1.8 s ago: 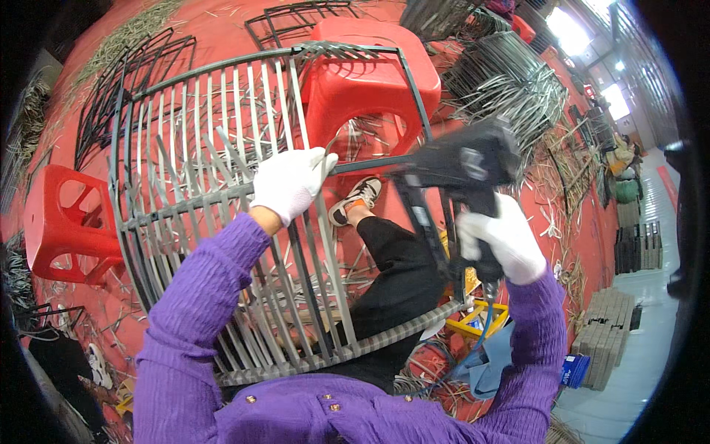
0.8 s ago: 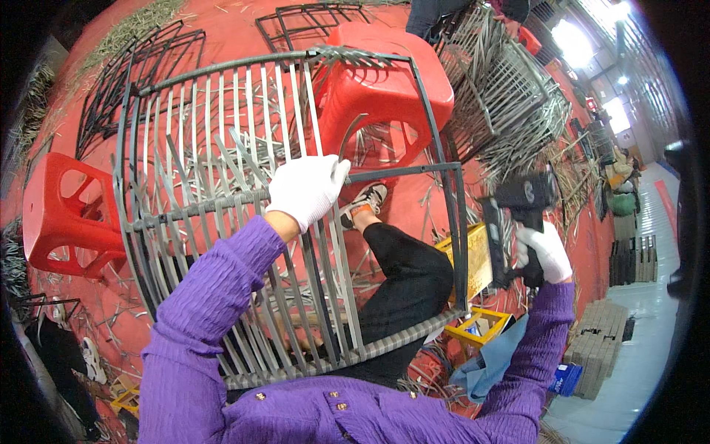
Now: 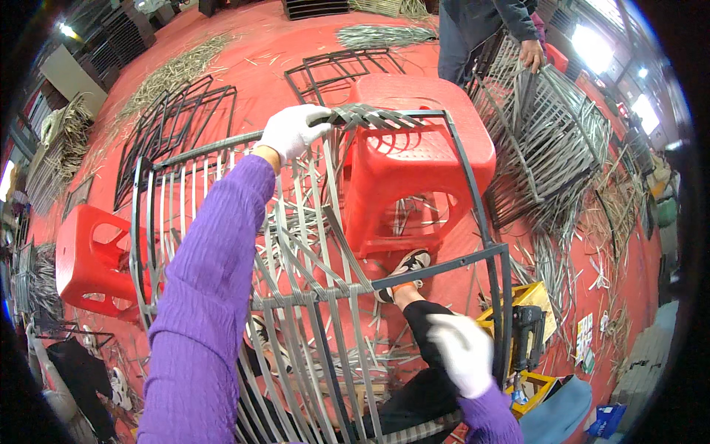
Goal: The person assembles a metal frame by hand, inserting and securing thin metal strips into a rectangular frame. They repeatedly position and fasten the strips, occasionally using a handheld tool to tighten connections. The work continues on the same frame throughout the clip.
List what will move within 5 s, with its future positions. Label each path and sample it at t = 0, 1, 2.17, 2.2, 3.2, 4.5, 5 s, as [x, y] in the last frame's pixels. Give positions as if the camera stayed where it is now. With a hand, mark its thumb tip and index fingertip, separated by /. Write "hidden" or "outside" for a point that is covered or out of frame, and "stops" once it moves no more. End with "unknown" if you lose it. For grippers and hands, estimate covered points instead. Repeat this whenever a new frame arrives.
gray weaving strip: [331, 178] [338, 154] [337, 134] [339, 131] [386, 356] [388, 404] [378, 330]
left hand: [332, 126]/[328, 117] [324, 117]/[329, 110] [328, 129]/[334, 116] [329, 127]/[333, 115] outside [340, 270]/[340, 258] [363, 285]/[358, 269]
right hand: [441, 336]/[439, 323] [342, 146]/[333, 144] [340, 143]/[327, 154] [343, 143]/[330, 154] [391, 399]/[397, 395] [394, 411]/[389, 413] [362, 252]/[374, 249]

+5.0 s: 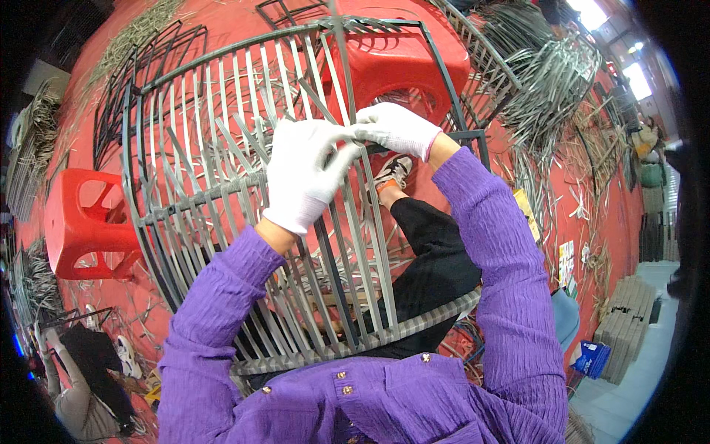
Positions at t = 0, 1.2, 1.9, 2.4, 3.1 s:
black pneumatic staple gun: [514, 234] [514, 234] [514, 234] [509, 227] [445, 140]
gray weaving strip: [371, 205] [379, 223] [389, 170] [380, 237] [374, 245]
left hand: [354, 152]/[348, 138] [367, 150]/[362, 144] [373, 161]/[377, 145] [372, 137]/[356, 147] [373, 138]/[360, 144]
right hand: [349, 134]/[360, 135] [382, 162]/[378, 156] [407, 194]/[392, 197] [499, 250]/[511, 240] [453, 189]/[458, 188]

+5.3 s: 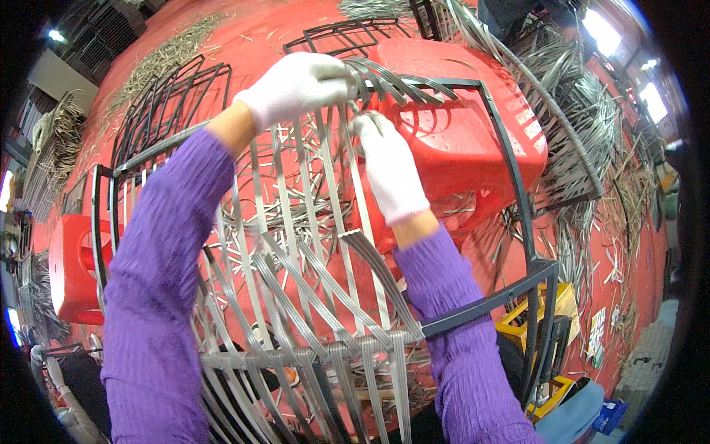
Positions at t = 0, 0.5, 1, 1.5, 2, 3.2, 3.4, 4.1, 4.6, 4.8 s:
gray weaving strip: [355, 109] [343, 99] [361, 167] [358, 109] [377, 126] [403, 394] [403, 395] outside [432, 393] [420, 361]
left hand: [345, 96]/[351, 79] [343, 81]/[338, 86] [340, 90]/[338, 85] [347, 105]/[356, 88] [357, 83]/[354, 94] outside outside [439, 427]/[436, 418] [359, 313]/[360, 300] [372, 322]/[364, 302]
right hand: [358, 120]/[346, 125] [335, 107]/[327, 102] [370, 311]/[373, 306] [360, 123]/[343, 128] [349, 98]/[340, 101] [411, 441]/[418, 432] [412, 442]/[419, 429] outside [431, 319]/[431, 309] [403, 278]/[415, 278]

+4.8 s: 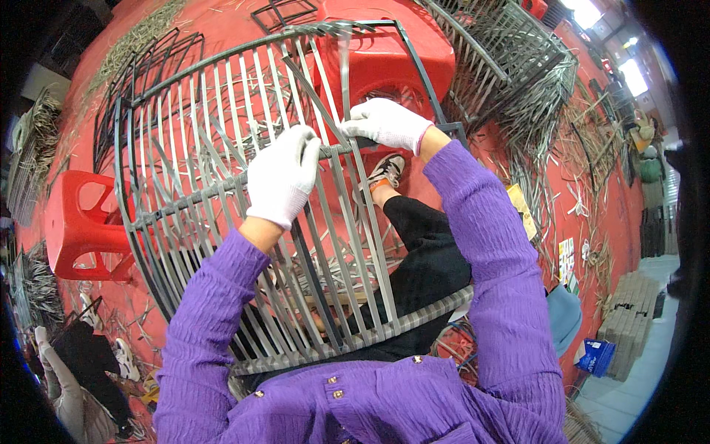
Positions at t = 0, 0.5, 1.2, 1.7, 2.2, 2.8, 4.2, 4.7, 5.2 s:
black pneumatic staple gun: [506, 232] [506, 232] [506, 232] [506, 232] [506, 232] [506, 232] [506, 232] [506, 232] [527, 225]
gray weaving strip: [367, 205] [369, 223] [370, 223] [368, 228] [367, 223] [363, 216] [365, 219] stops
left hand: [319, 152]/[313, 138] [362, 155]/[352, 139] [355, 145]/[349, 145] [364, 149]/[358, 143] [368, 150]/[360, 142] [339, 134]/[362, 137] [362, 164]/[379, 132] [365, 132]/[350, 143] [365, 133]/[352, 142]
right hand: [341, 129]/[353, 137] [343, 141]/[353, 147] [359, 173]/[357, 167] [370, 169]/[366, 167] [370, 158]/[365, 155] [375, 170]/[366, 182] [384, 177]/[373, 185] [519, 213]/[518, 208] [523, 237]/[522, 235]

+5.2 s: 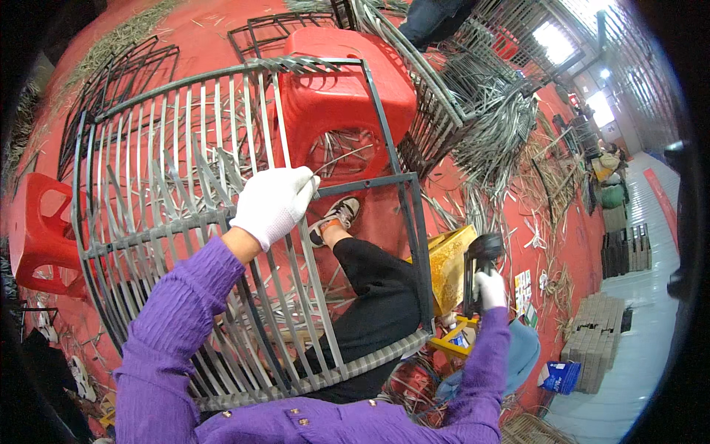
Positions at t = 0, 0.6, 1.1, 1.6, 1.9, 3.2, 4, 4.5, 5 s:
black pneumatic staple gun: [480, 266] [390, 191] [384, 192] [466, 254] [451, 263] [457, 270] stops
gray weaving strip: [314, 272] [328, 287] [328, 288] [322, 279] [310, 275] stops
gray weaving strip: hidden hidden hidden hidden [277, 81] [277, 74] [285, 105] [270, 80] [280, 73]
left hand: [316, 182]/[302, 189] [323, 180]/[311, 186] [320, 179]/[308, 188] [307, 191]/[303, 194] [280, 90]/[280, 83] [267, 70]/[271, 59] [269, 63]/[267, 62] [263, 74]/[268, 67] [281, 51]/[282, 57]
right hand: [476, 278]/[475, 276] [392, 238]/[398, 240] [393, 238]/[397, 244] [462, 267]/[475, 258] [458, 263]/[472, 248] [278, 85]/[271, 87] [276, 245]/[285, 248] [265, 91]/[265, 89] [285, 80]/[278, 73]

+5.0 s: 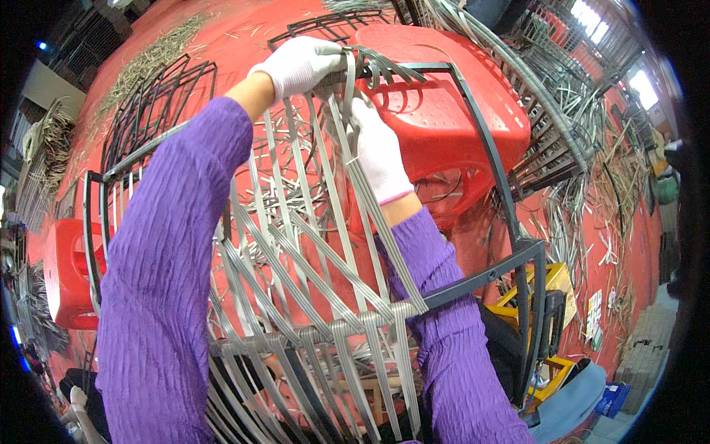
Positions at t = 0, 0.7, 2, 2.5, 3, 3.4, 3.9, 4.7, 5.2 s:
gray weaving strip: [349, 91] [335, 97] [422, 382] [420, 384] [509, 390] [448, 355] [437, 368] [434, 363] [438, 371]
left hand: [345, 59]/[347, 67] [337, 81]/[329, 73] [418, 441]/[429, 439] [431, 432]/[435, 434] [480, 416]/[475, 401] [382, 296]/[383, 285] [450, 299]/[442, 281] [448, 297]/[441, 277] [457, 301]/[450, 279]
right hand: [358, 101]/[347, 90] [350, 101]/[347, 101] [432, 428]/[430, 421] [428, 425]/[433, 420] [438, 436]/[434, 436] [455, 292]/[452, 283] [442, 251]/[439, 246] [471, 277]/[451, 285] [467, 276]/[456, 272]

